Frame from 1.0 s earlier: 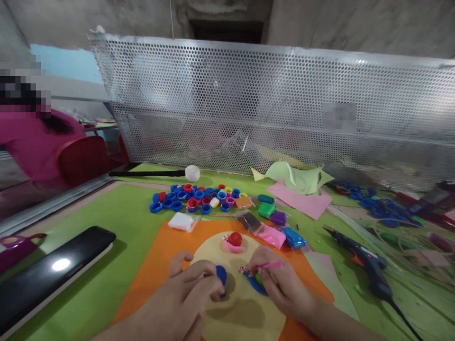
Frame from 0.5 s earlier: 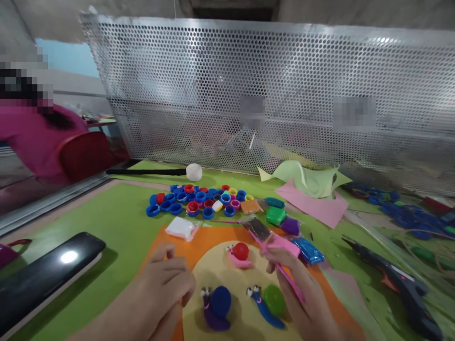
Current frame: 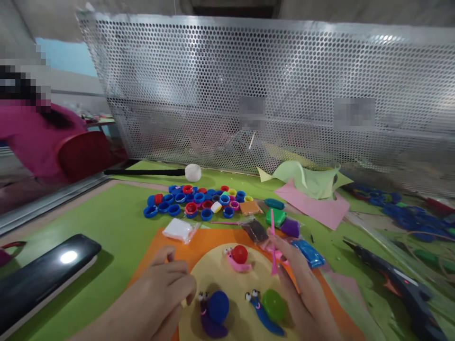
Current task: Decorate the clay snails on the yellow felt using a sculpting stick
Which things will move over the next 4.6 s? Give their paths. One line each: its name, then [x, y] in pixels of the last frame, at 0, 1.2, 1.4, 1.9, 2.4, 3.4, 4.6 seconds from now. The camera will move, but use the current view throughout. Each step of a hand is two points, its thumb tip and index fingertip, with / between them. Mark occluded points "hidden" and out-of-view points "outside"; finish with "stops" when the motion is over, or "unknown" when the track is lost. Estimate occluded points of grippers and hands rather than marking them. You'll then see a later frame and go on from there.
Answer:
pink sculpting stick: [273, 242] [287, 247] [288, 244] [274, 234] [279, 236] [290, 270] [269, 305]
black clay packet: [255, 231] [255, 231] [255, 231] [255, 231] [259, 238] [247, 256] [231, 293]
white clay packet: [179, 230] [178, 237] [186, 241] [182, 244] [177, 248] [159, 242] [159, 242]
left hand: [178, 301]/[185, 314] [177, 243]/[183, 217] [188, 250]/[193, 228] [185, 248]/[193, 243] [175, 249]/[189, 245] [196, 273]/[210, 270] [205, 292]/[209, 300]
right hand: [283, 267]/[272, 240] [276, 264]/[272, 237] [278, 257]/[272, 235] [257, 247]/[262, 238] [259, 251]/[266, 245] [272, 287]/[266, 284] outside/[249, 331]

